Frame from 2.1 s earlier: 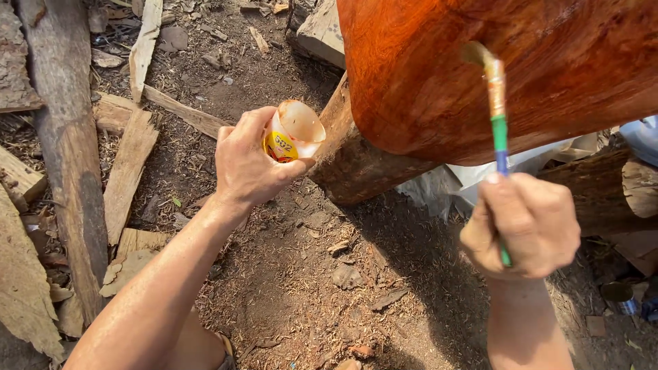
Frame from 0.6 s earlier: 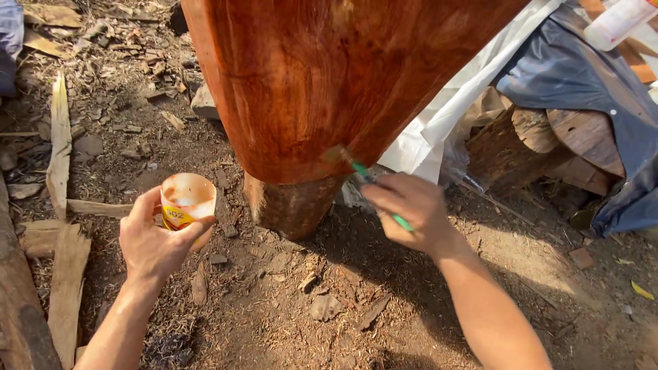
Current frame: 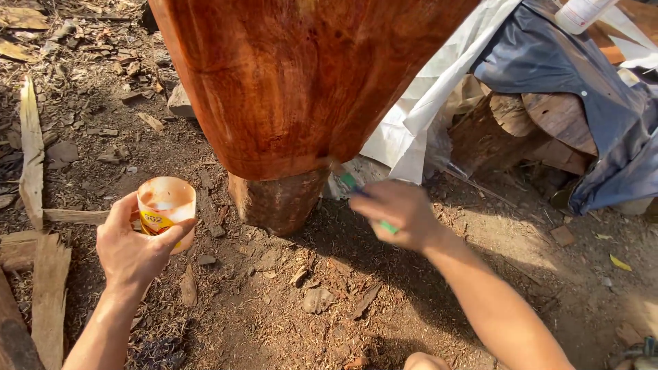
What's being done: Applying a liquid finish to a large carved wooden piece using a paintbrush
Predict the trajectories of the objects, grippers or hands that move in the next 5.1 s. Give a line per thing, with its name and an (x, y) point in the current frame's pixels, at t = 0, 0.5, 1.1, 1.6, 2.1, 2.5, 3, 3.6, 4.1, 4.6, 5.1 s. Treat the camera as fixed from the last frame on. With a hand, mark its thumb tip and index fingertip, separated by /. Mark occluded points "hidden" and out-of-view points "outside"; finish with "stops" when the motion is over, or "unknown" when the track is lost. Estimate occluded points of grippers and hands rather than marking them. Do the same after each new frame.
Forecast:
green and blue handled paintbrush: (358, 191) (354, 221) (326, 158) (363, 82) (344, 30) (219, 155) (336, 3) (393, 151) (547, 40) (595, 21) hidden
plastic cup with yellow label: (167, 209) (167, 210) (172, 205) (162, 208) (164, 206) (163, 203) (143, 208) (162, 213) (131, 206) (141, 256) hidden
left hand: (190, 221)/(146, 194) (191, 221)/(149, 194) (199, 218)/(148, 189) (191, 222)/(138, 192) (191, 224)/(145, 193) (190, 215)/(144, 189) (170, 221)/(126, 198) (187, 224)/(142, 200) (169, 227)/(99, 191) (84, 264)/(170, 265) unknown
right hand: (373, 203)/(359, 207) (372, 226)/(355, 225) (342, 186)/(325, 181) (358, 141)/(351, 130) (347, 82)/(340, 77) (228, 195)/(236, 181) (302, 134)/(269, 115) (385, 202)/(369, 193) (569, 76)/(560, 62) (631, 38)/(602, 40) unknown

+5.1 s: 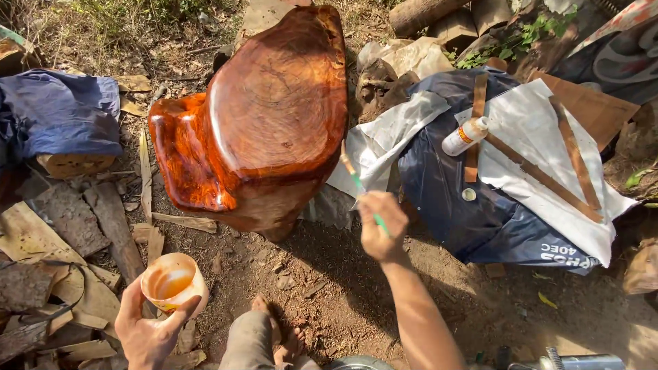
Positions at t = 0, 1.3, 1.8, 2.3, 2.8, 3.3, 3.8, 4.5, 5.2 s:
green and blue handled paintbrush: (362, 189) (359, 196) (443, 92) (328, 75) (361, 30) (355, 58) (331, 50) (307, 54) (311, 32)
plastic cup with yellow label: (174, 285) (286, 281) (310, 212) (290, 127) (290, 126) (289, 111) (244, 217) (202, 226) (164, 240)
left hand: (192, 298)/(151, 272) (310, 279)/(261, 285) (335, 223)/(287, 206) (316, 142)/(272, 107) (313, 141)/(268, 108) (317, 115)/(262, 102) (276, 208)/(220, 216) (237, 220)/(173, 223) (202, 228)/(141, 235)
right hand: (365, 206)/(362, 203) (377, 202)/(376, 197) (462, 86)/(449, 84) (326, 69)/(323, 70) (364, 20)/(362, 21) (365, 48)/(358, 48) (347, 57)/(339, 55) (324, 64)/(316, 63) (325, 44)/(314, 42)

